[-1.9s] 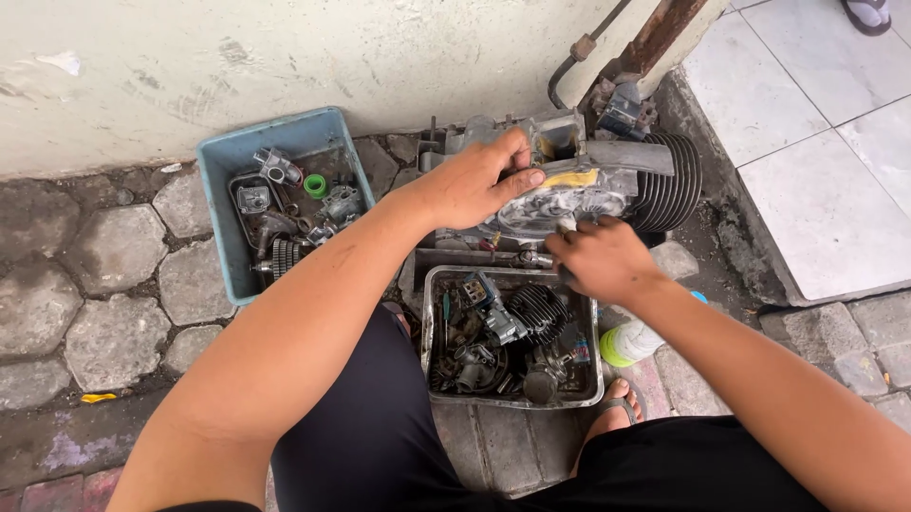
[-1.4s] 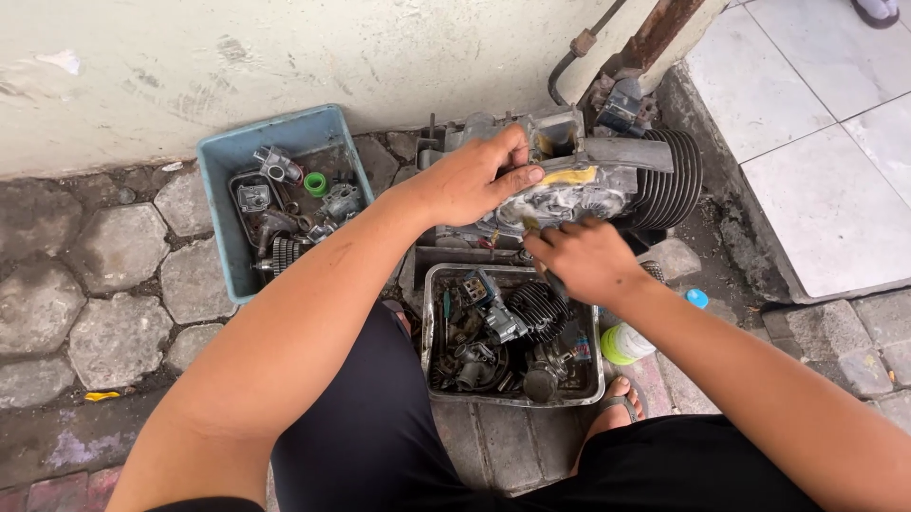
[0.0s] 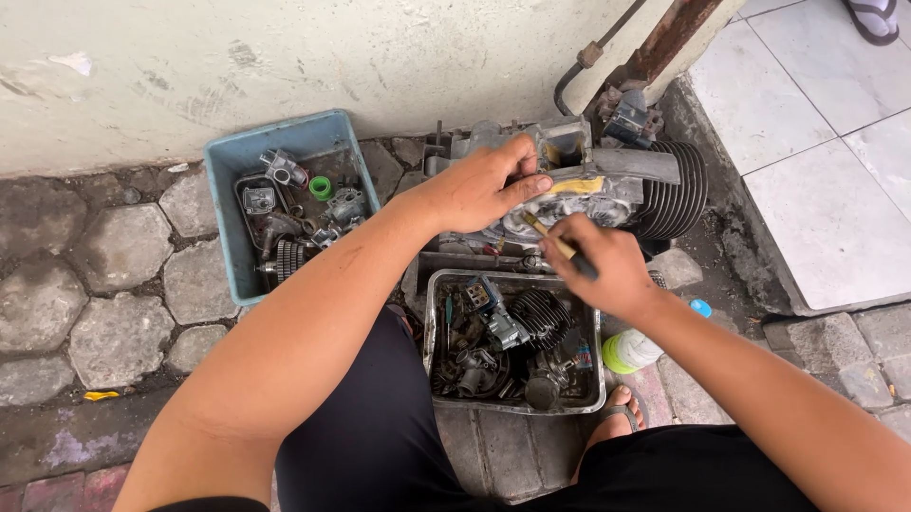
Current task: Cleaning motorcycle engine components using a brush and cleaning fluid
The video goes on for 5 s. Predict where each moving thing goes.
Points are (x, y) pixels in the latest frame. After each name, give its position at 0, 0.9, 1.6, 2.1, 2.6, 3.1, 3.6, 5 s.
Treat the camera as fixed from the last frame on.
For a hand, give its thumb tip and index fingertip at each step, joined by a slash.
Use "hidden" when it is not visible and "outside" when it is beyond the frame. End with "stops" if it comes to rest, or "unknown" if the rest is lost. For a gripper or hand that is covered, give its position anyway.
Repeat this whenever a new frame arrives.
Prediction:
small paintbrush with black-tipped wooden handle: (557, 242) (552, 253) (533, 261) (578, 256) (555, 272) (588, 254) (592, 249) (545, 256)
right hand: (550, 256)/(555, 242) (548, 260)/(557, 258) (531, 272)/(537, 267) (580, 270)/(589, 261) (557, 285)/(562, 278) (583, 269)/(593, 271) (587, 258)/(593, 260) (546, 280)/(552, 270)

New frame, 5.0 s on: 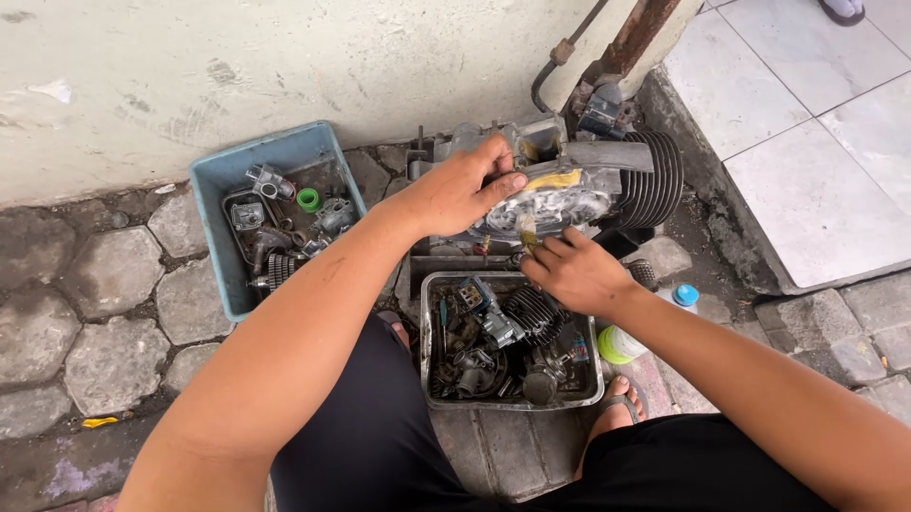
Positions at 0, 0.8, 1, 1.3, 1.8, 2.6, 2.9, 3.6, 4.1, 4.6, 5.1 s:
small paintbrush with black-tipped wooden handle: (531, 252) (555, 255) (549, 250) (564, 249) (572, 253) (564, 246) (600, 242) (567, 262) (615, 237) (597, 250) (589, 254)
right hand: (533, 275)/(539, 265) (549, 271)/(558, 263) (547, 257)/(556, 257) (561, 256)/(570, 258) (568, 246)/(579, 246) (557, 255)/(565, 256) (595, 251)/(605, 251) (569, 278)/(565, 269) (606, 244)/(617, 242) (596, 264)/(605, 262) (586, 263)/(593, 255)

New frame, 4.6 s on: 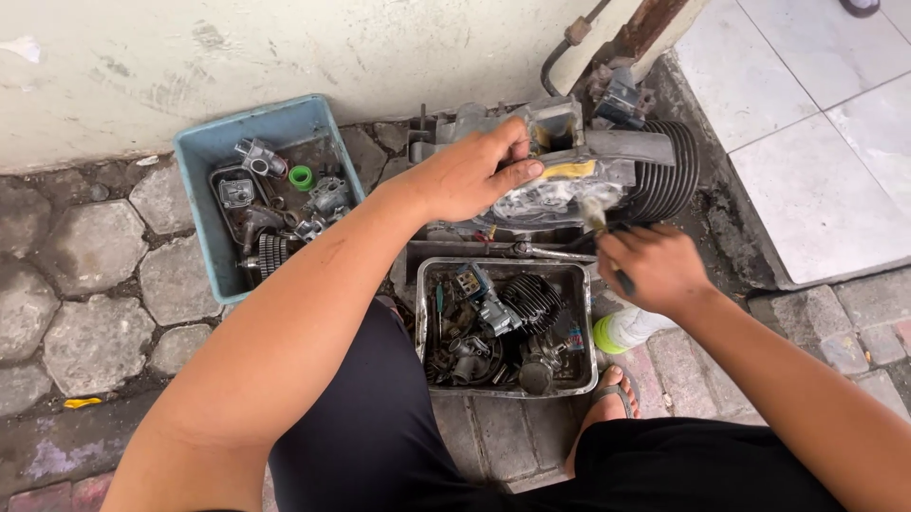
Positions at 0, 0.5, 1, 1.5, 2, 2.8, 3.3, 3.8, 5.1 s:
small paintbrush with black-tipped wooden handle: (606, 245) (599, 249) (612, 241) (531, 268) (545, 256) (537, 257) (506, 254) (506, 256) (548, 253)
right hand: (605, 259)/(614, 257) (595, 258)/(603, 250) (610, 252)/(613, 249) (532, 279)/(532, 274) (546, 273)/(545, 266) (535, 260)/(537, 257) (514, 270)/(511, 263) (499, 259)/(505, 253) (540, 261)/(547, 253)

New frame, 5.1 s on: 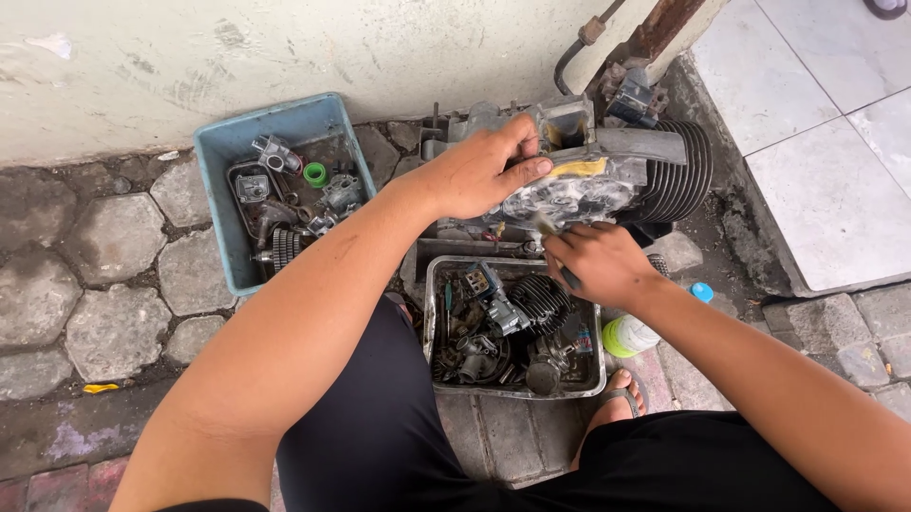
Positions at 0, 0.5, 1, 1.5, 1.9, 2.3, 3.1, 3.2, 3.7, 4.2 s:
small paintbrush with black-tipped wooden handle: (557, 250) (565, 245) (536, 244) (544, 244) (570, 237) (576, 242) (540, 246) (546, 246) (595, 230) (602, 235)
right hand: (548, 258)/(556, 251) (558, 249)/(567, 247) (533, 244)/(532, 239) (534, 264)/(531, 245) (558, 240)/(565, 239) (568, 242)/(576, 243) (533, 251)/(542, 247) (544, 257)/(544, 251) (588, 236)/(602, 239) (598, 237)/(609, 246)

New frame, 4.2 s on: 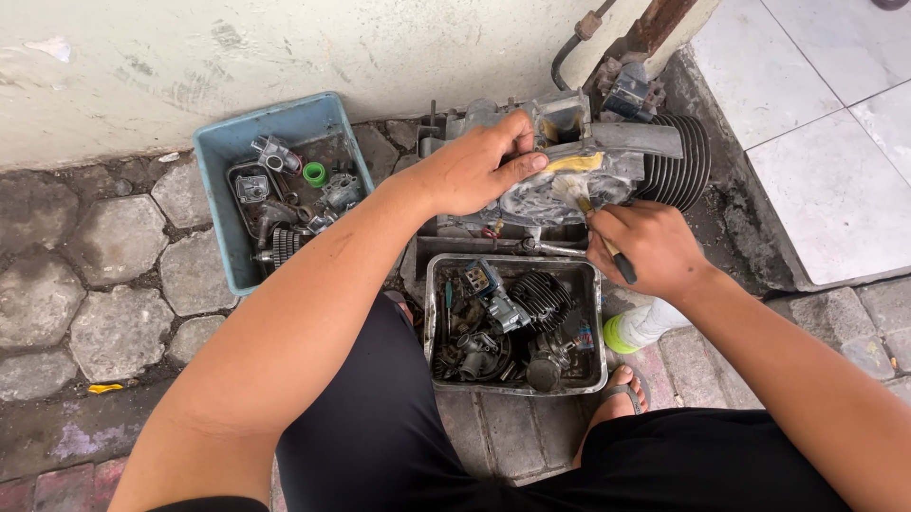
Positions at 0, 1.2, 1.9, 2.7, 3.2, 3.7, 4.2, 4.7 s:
small paintbrush with black-tipped wooden handle: (599, 230) (568, 245) (601, 239) (547, 258) (562, 244) (554, 245) (534, 256) (513, 254)
right hand: (596, 233)/(606, 242) (565, 251)/(580, 253) (599, 245)/(605, 246) (540, 256)/(548, 254) (557, 255)/(560, 245) (546, 245)/(553, 245) (530, 259)/(535, 255) (505, 261)/(516, 257)

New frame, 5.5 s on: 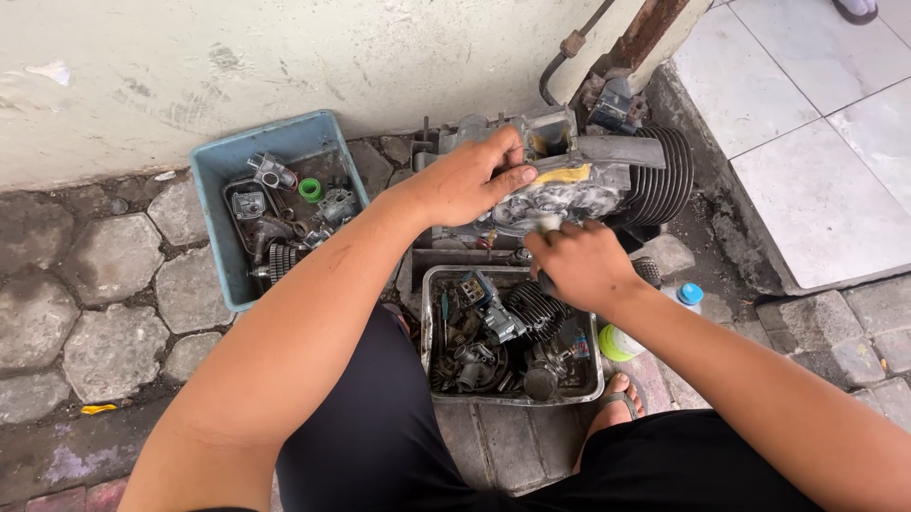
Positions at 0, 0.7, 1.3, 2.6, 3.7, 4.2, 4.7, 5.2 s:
small paintbrush with black-tipped wooden handle: (547, 253) (541, 248) (543, 251) (587, 254) (593, 249) (600, 245) (589, 248) (579, 266)
right hand: (538, 267)/(541, 252) (534, 249)/(536, 247) (553, 266)/(557, 263) (584, 261)/(593, 261) (586, 254)/(596, 252) (586, 252)/(597, 248) (581, 254)/(587, 254) (577, 271)/(584, 272)

